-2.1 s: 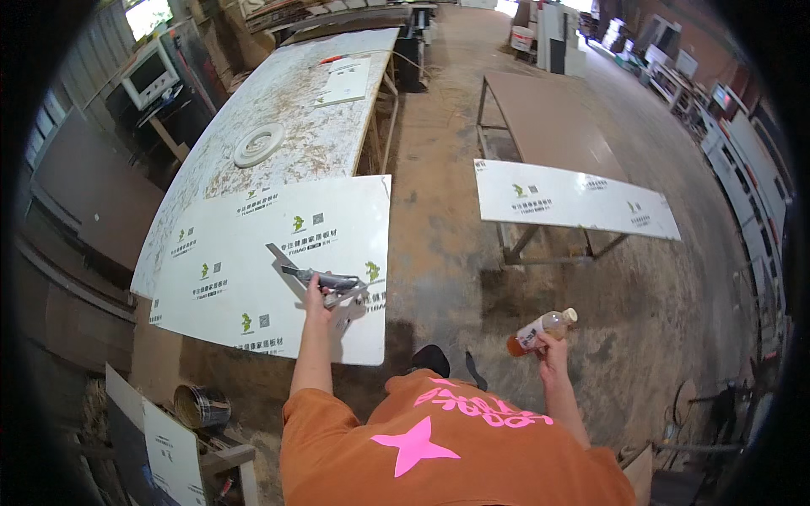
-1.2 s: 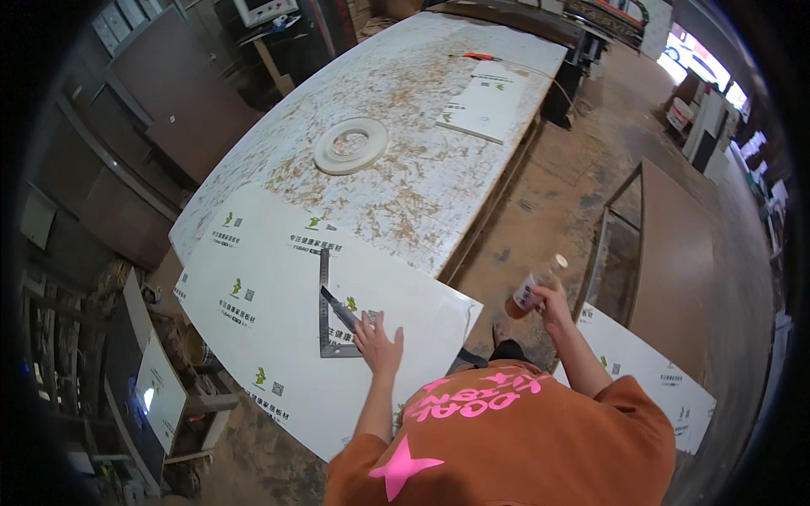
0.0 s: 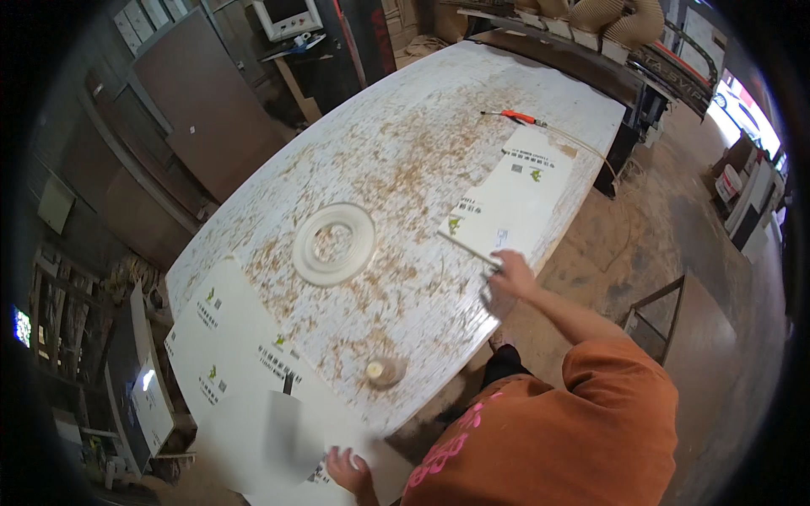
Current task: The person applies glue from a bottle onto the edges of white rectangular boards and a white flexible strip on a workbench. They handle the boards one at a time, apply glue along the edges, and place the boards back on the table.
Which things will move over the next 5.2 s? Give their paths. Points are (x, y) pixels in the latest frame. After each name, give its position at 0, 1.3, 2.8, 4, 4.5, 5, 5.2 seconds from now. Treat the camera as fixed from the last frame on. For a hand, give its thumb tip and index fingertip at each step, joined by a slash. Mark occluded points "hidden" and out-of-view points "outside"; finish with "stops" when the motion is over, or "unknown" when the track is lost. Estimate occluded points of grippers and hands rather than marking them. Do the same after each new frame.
orange air blow gun: (518, 116) (518, 111) (537, 215) (451, 187) (557, 121) (615, 148) (598, 134)
roll of white edge banding: (334, 243) (334, 243) (332, 245) (367, 264) stops
left hand: (356, 455)/(348, 450) (507, 211)/(498, 207) (364, 273)/(363, 278) (401, 272)/(396, 262) (397, 277)/(390, 266) (394, 274)/(385, 267) (400, 270)/(391, 264)
right hand: (490, 275)/(494, 255) (555, 143)/(553, 143) (549, 226)/(544, 232) (458, 194)/(460, 196) (556, 128)/(561, 134) (612, 151)/(617, 158) (597, 144)/(598, 145)

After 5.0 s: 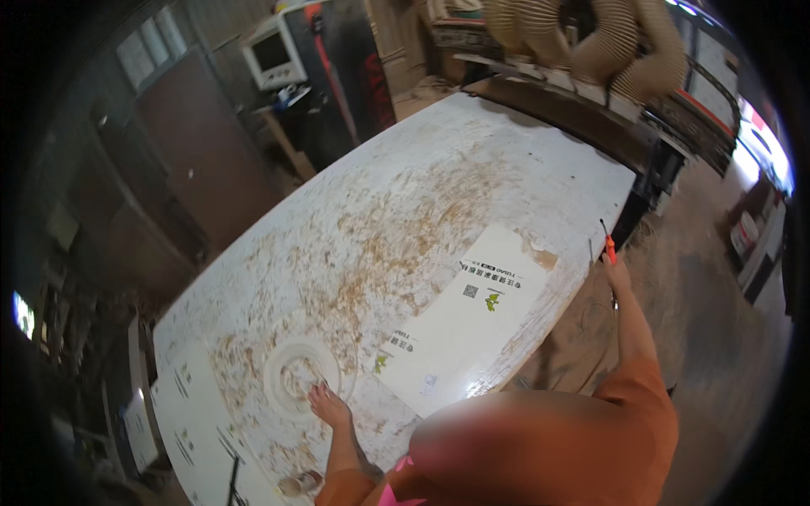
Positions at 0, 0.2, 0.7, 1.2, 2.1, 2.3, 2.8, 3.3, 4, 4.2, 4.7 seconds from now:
dark utility knife: outside outside outside outside outside outside (245, 503) outside (378, 358) (343, 370) (336, 382)
orange air blow gun: (610, 248) (592, 229) (523, 209) stops
roll of white edge banding: (301, 377) (299, 376) (294, 388) (291, 393) (290, 391) (288, 390) (300, 379) (301, 378) (304, 373) (306, 369) (303, 366)
left hand: (329, 391)/(323, 382) (333, 390)/(326, 382) (347, 401)/(345, 396) (344, 371)/(327, 363) (261, 440)/(249, 433) (250, 496)/(236, 496) (256, 505)/outside outside (383, 373)/(367, 367) (355, 383)/(341, 388) (350, 391)/(335, 395)
right hand: (605, 255)/(611, 260) (587, 245)/(590, 243) (493, 214)/(496, 204) (431, 354)/(426, 348) (372, 392)/(373, 386) (397, 384)/(401, 379) (494, 327)/(501, 325) (495, 283)/(503, 282) (474, 273)/(474, 270) (481, 255)/(484, 253) (483, 243)/(485, 241)

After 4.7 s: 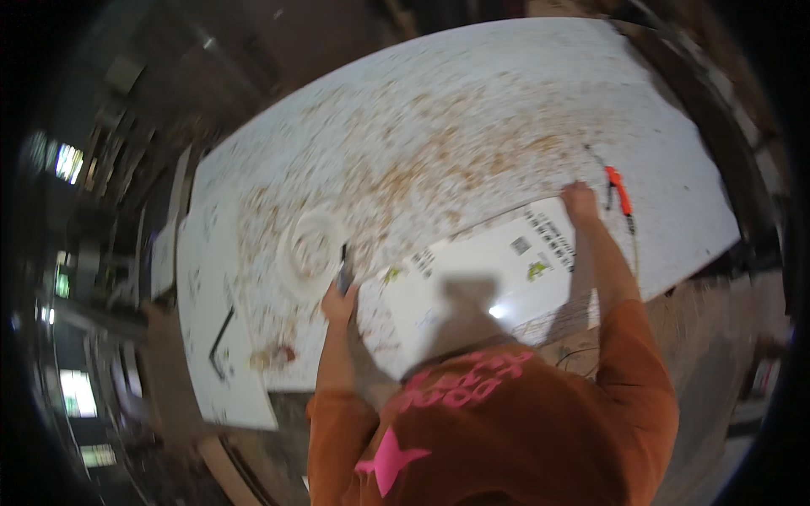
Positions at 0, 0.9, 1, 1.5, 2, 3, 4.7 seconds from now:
dark utility knife: (346, 271) (380, 279) (387, 282) (389, 309) (393, 328) (388, 325) (367, 329)
white flexible strip: hidden hidden hidden hidden hidden (396, 219) (200, 423)
left hand: (356, 285)/(341, 281) (385, 297)/(374, 293) (386, 303)/(377, 298) (362, 314)/(361, 312) (368, 298)/(367, 299) (347, 292)/(350, 292) (131, 438)/(114, 419)
right hand: (563, 195)/(567, 194) (377, 288)/(382, 288) (373, 292)/(380, 293) (386, 296)/(390, 296) (380, 315)/(391, 315) (371, 310)/(383, 297) (361, 375)/(360, 374)

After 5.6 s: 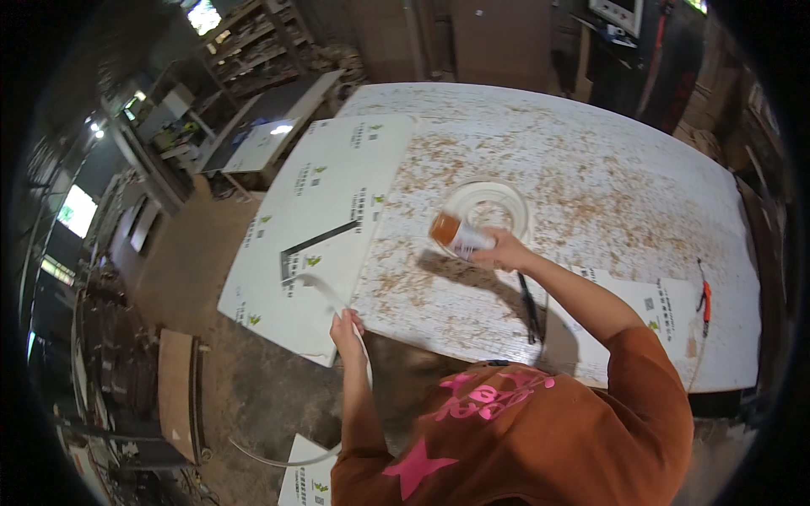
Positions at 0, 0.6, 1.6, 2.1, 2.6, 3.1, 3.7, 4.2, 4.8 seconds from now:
plastic bottle of amber glue: (463, 239) (641, 238) (674, 242) (675, 245) (601, 268) (596, 266) (593, 269) (602, 250) (607, 253)
white flexible strip: (359, 342) (445, 274) (494, 275) (498, 279) (528, 292) (533, 297) (529, 294) (535, 292) (537, 290)
left hand: (340, 309)/(349, 313) (446, 269)/(456, 272) (482, 296)/(483, 301) (485, 302)/(485, 306) (514, 310)/(515, 310) (511, 321)/(520, 317) stops
right hand: (474, 259)/(475, 235) (611, 250)/(627, 220) (679, 251)/(669, 232) (681, 250)/(670, 233) (573, 269)/(595, 239) (562, 281)/(590, 248) (573, 270)/(596, 248) (567, 264)/(591, 241) (584, 257)/(603, 241)

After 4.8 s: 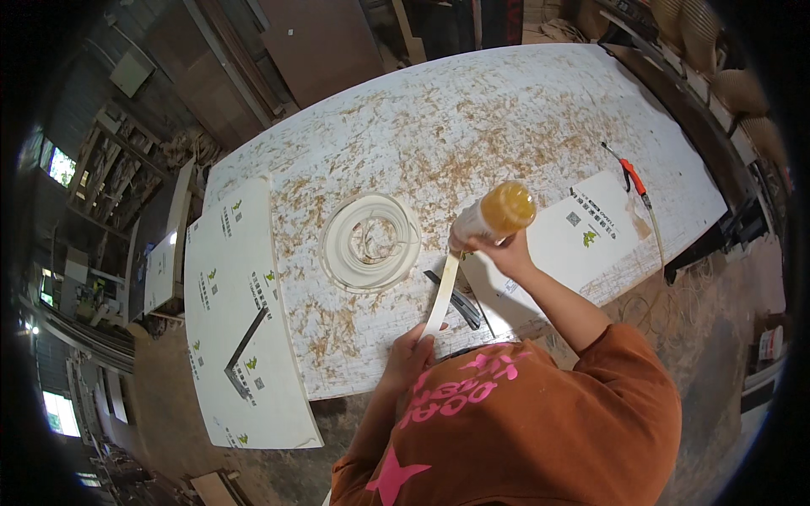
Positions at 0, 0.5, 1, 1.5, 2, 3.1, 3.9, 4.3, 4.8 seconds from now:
plastic bottle of amber glue: (491, 218) (483, 217) (459, 243) (455, 273) (461, 235) (453, 242) (457, 262) (452, 273) (456, 247)
white flexible strip: (444, 288) (436, 286) (428, 288) (446, 236) (436, 292) (433, 289) (436, 241) (438, 234) (432, 248)
left hand: (430, 335)/(442, 328) (427, 324)/(438, 322) (424, 322)/(438, 318) (431, 319)/(444, 322) stops
right hand: (470, 235)/(483, 204) (457, 257)/(465, 221) (438, 277)/(443, 246) (435, 276)/(440, 246) (440, 270)/(445, 242) (439, 282)/(447, 256) stops

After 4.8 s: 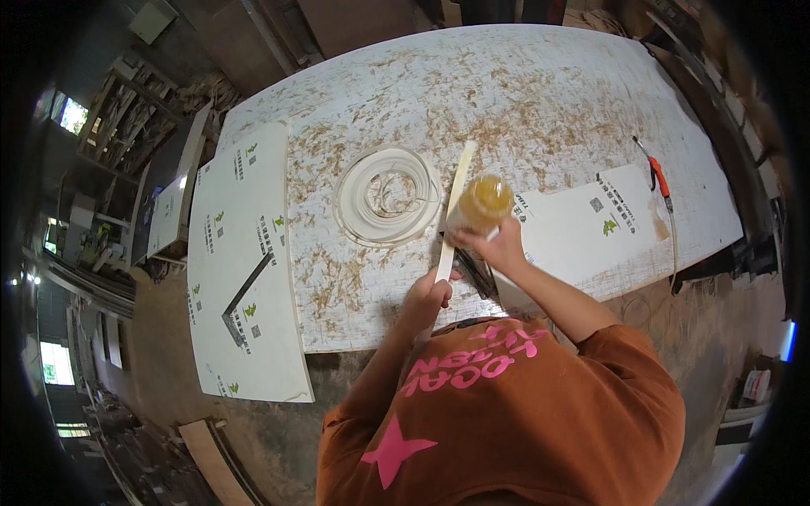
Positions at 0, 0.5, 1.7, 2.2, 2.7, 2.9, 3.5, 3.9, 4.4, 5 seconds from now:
plastic bottle of amber glue: (480, 210) (479, 218) (472, 247) (484, 195) (472, 215) (480, 204) (477, 219) (463, 234) (472, 219) (474, 203)
white flexible strip: (453, 209) (449, 259) (475, 192) (460, 250) (454, 264) (456, 258) (465, 191) (469, 180) (468, 173) (446, 252)
right hand: (453, 245)/(464, 216) (461, 244)/(472, 217) (458, 252)/(465, 223) (462, 228)/(474, 201) (458, 232)/(469, 203) (460, 235)/(469, 209) (457, 252)/(464, 224) (450, 253)/(459, 224) (451, 251)/(457, 219) (456, 238)/(465, 208)

